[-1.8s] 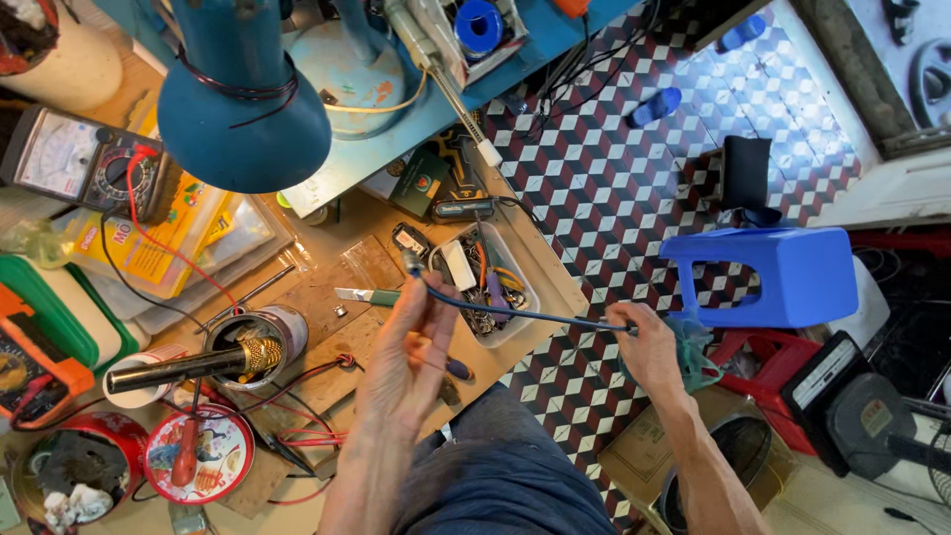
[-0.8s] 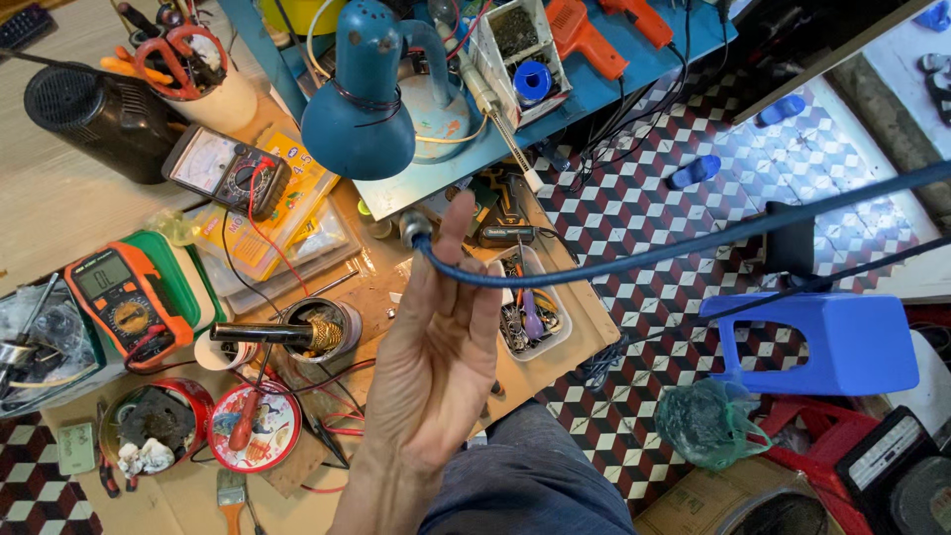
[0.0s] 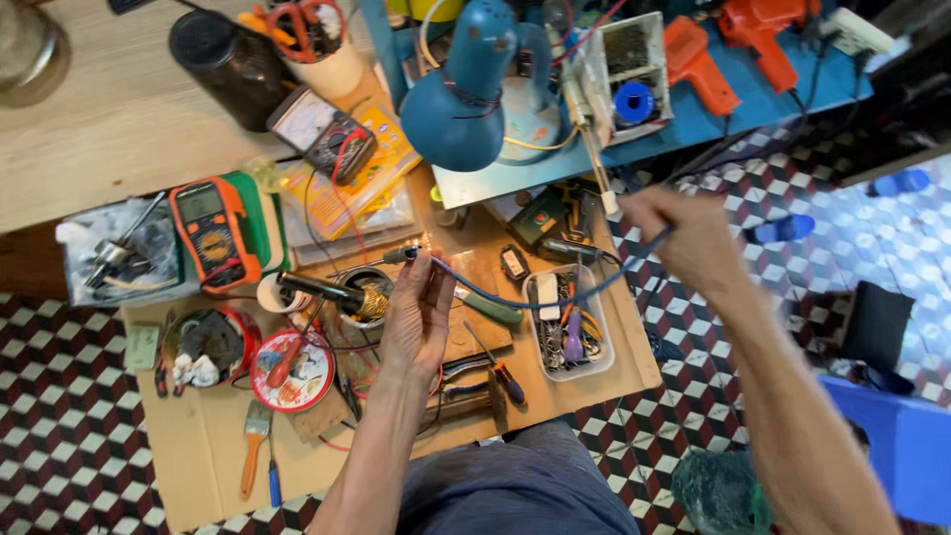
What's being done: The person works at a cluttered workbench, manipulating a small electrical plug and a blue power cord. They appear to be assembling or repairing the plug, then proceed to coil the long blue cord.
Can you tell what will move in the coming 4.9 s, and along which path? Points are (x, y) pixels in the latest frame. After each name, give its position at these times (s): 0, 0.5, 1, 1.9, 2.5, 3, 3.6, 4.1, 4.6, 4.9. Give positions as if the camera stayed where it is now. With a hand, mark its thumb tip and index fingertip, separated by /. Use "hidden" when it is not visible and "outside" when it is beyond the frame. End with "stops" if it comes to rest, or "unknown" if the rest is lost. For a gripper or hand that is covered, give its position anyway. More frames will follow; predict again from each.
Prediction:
blue cord with metal plug: (483, 294) (417, 230) (399, 201) (400, 213) (405, 225) (404, 225) (412, 234) (422, 237) stops
left hand: (423, 257)/(423, 251) (414, 232)/(411, 233) (378, 209)/(394, 207) (388, 220)/(395, 216) (394, 227)/(396, 223) (399, 227)/(392, 218) (412, 240)/(409, 233) (417, 241)/(421, 235) stops
right hand: (629, 204)/(628, 200) (424, 236)/(426, 226) (407, 199)/(406, 192) (399, 212)/(400, 197) (415, 221)/(418, 217) (420, 225)/(424, 224) (423, 228)/(426, 231) (430, 227)/(436, 235) stops

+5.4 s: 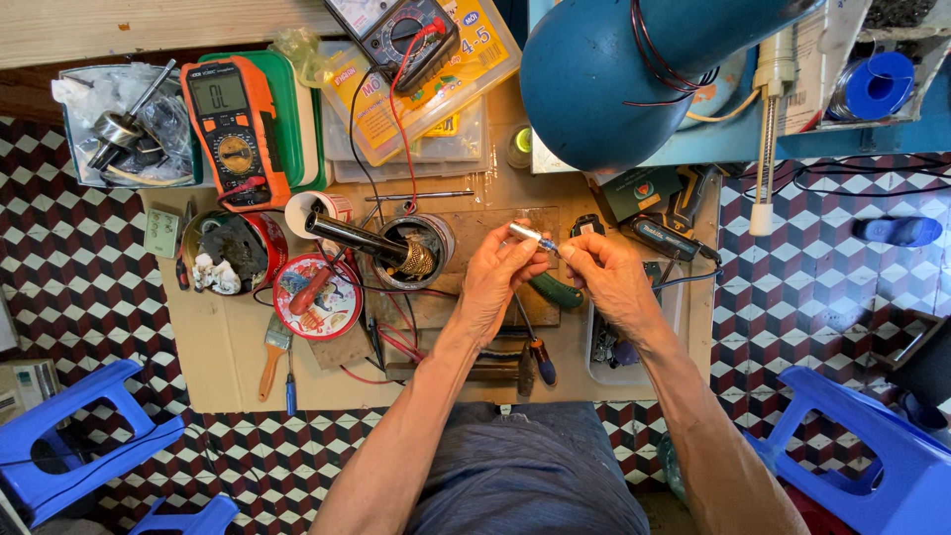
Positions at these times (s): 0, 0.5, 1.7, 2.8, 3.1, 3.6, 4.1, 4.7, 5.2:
blue cord with metal plug: (545, 244) (547, 245) (546, 244) (550, 235) (552, 231) (568, 234) (573, 239) (583, 236) (671, 250)
left hand: (528, 242)/(524, 218) (537, 245)/(533, 209) (529, 242)/(543, 225) (535, 242)/(550, 232) (552, 248)/(566, 246) (567, 252)/(575, 251) (573, 257)/(579, 256) (581, 254)/(583, 252) (648, 280)/(646, 272)
right hand: (565, 250)/(559, 257) (570, 255)/(560, 261) (565, 251)/(560, 257) (563, 255)/(570, 247) (560, 256)/(566, 246) (579, 241)/(587, 227) (582, 243)/(594, 227) (599, 238)/(594, 235) (674, 266)/(655, 279)

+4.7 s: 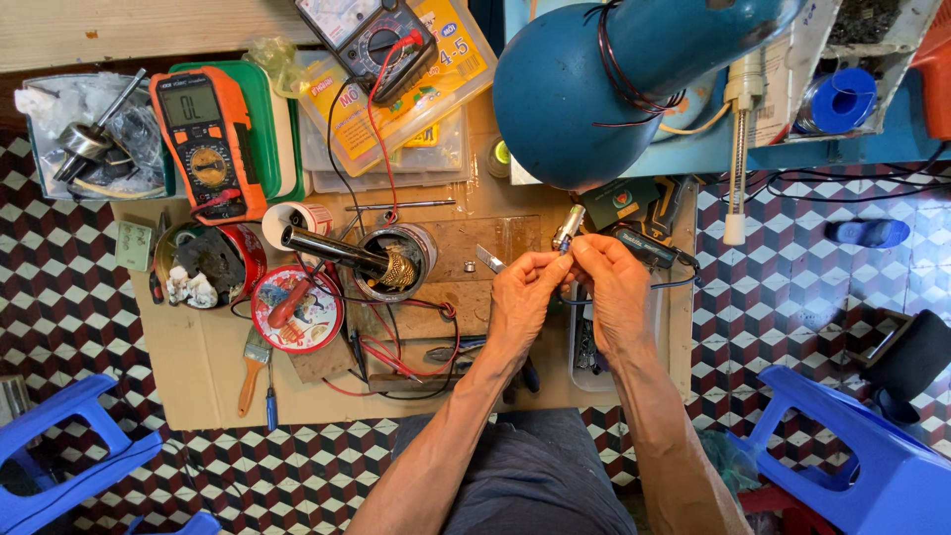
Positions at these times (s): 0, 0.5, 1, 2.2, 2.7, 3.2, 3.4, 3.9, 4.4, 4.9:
blue cord with metal plug: (565, 245) (650, 257) (657, 294) (665, 318) (649, 311) (618, 274) (612, 250) (574, 215) (556, 204) (541, 189)
left hand: (563, 263)/(566, 260) (629, 286)/(627, 278) (631, 314)/(626, 305) (652, 338)/(657, 338) (637, 325)/(642, 329) (613, 291)/(615, 297) (604, 272)/(609, 273) (571, 238)/(577, 237) (554, 223)/(557, 224) (538, 207)/(547, 203)
right hand: (580, 247)/(575, 243) (653, 272)/(636, 286) (672, 322)/(657, 315) (674, 331)/(666, 324) (660, 320)/(650, 308) (636, 283)/(624, 275) (624, 265)/(621, 260) (585, 229)/(590, 212) (563, 209)/(567, 204) (551, 194)/(553, 187)

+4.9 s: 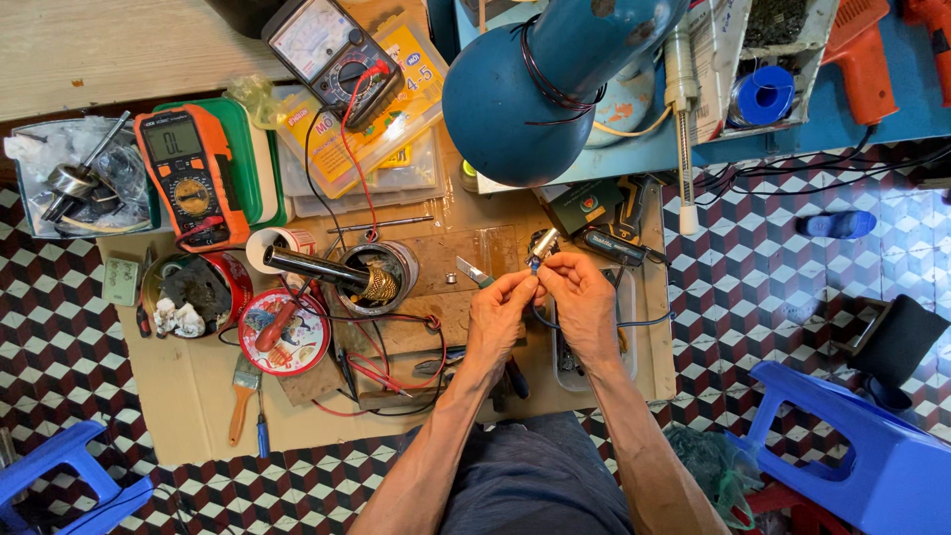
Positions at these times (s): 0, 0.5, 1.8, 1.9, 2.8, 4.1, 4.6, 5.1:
blue cord with metal plug: (533, 263) (530, 254) (532, 256) (534, 252) (527, 243) (509, 282) (399, 298) (445, 283)
green utility knife: (483, 279) (483, 279) (483, 279) (483, 279) (483, 279) (483, 279) (486, 279) (538, 254)
left hand: (532, 280)/(540, 274) (530, 278)/(536, 269) (532, 272)/(538, 267) (532, 270)/(537, 262) (523, 255)/(542, 253) (494, 272)/(510, 266) (393, 310)/(412, 305) (438, 246)/(448, 248)
right hand: (543, 271)/(544, 262) (534, 260)/(527, 259) (544, 255)/(541, 259) (550, 258)/(540, 257) (547, 284)/(543, 285) (534, 290)/(527, 285) (474, 284)/(485, 263) (517, 259)/(521, 221)

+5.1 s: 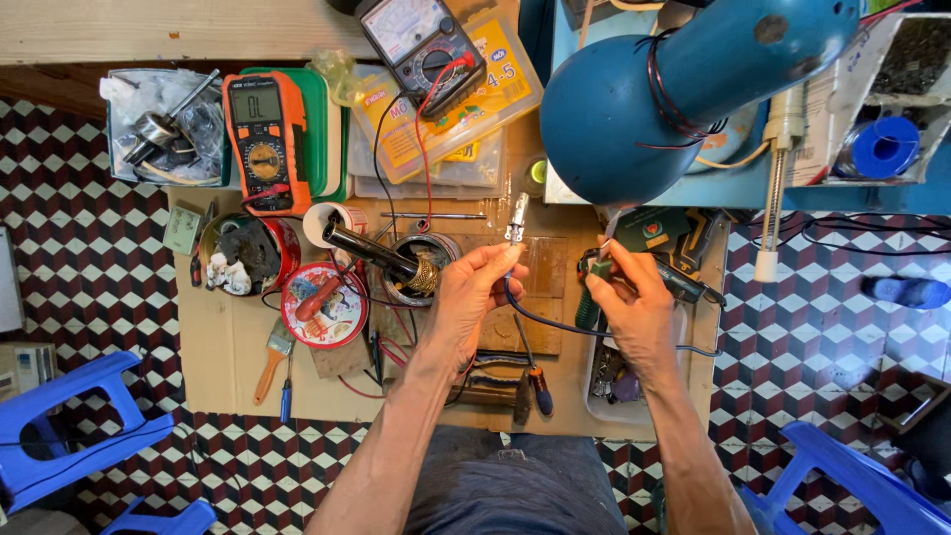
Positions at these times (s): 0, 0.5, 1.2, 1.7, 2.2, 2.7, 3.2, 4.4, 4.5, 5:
blue cord with metal plug: (510, 290) (542, 253) (550, 270) (555, 263) (561, 267) (566, 272) (560, 221) (551, 238) stops
green utility knife: (597, 272) (601, 246) (592, 217) (581, 213) (584, 211) (576, 220) (559, 298) (544, 328) (544, 315) (549, 307)
left hand: (511, 251)/(519, 254) (549, 234)/(555, 226) (563, 226)/(566, 223) (560, 213)/(565, 210) (563, 214)/(567, 210) (569, 214)/(573, 210) (556, 240)/(564, 239) (548, 259)/(560, 258) (545, 258)/(560, 258) (544, 258)/(553, 262)
right hand: (590, 280)/(601, 240) (579, 261)/(580, 222) (587, 244)/(588, 210) (570, 233)/(567, 229) (572, 230)/(577, 215) (577, 225)/(582, 188) (569, 262)/(569, 225) (555, 281)/(554, 244) (557, 285)/(565, 248) (555, 287)/(564, 250)

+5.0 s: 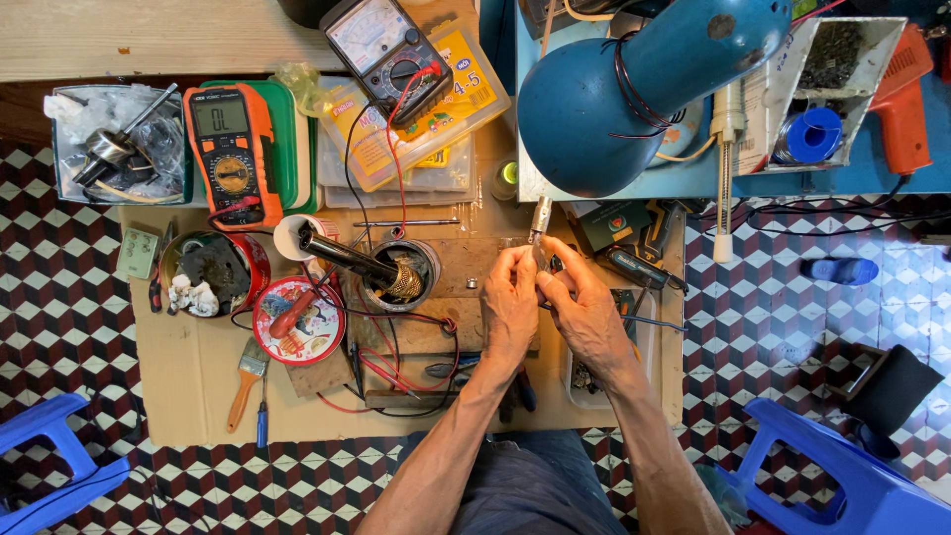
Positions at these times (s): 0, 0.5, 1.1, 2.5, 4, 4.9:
blue cord with metal plug: (536, 236) (536, 238) (540, 241) (541, 244) (506, 294) (544, 305)
green utility knife: (553, 285) (554, 284) (555, 285) (554, 293) (533, 284) (596, 294)
left hand: (529, 253)/(537, 257) (532, 258)/(539, 259) (535, 258)/(539, 256) (530, 257)/(535, 263) (499, 275)/(503, 285) (470, 259)/(479, 267)
right hand: (543, 278)/(547, 244) (545, 276)/(544, 246) (552, 277)/(547, 248) (546, 275)/(545, 251) (532, 272)/(527, 260) (651, 371)/(652, 359)

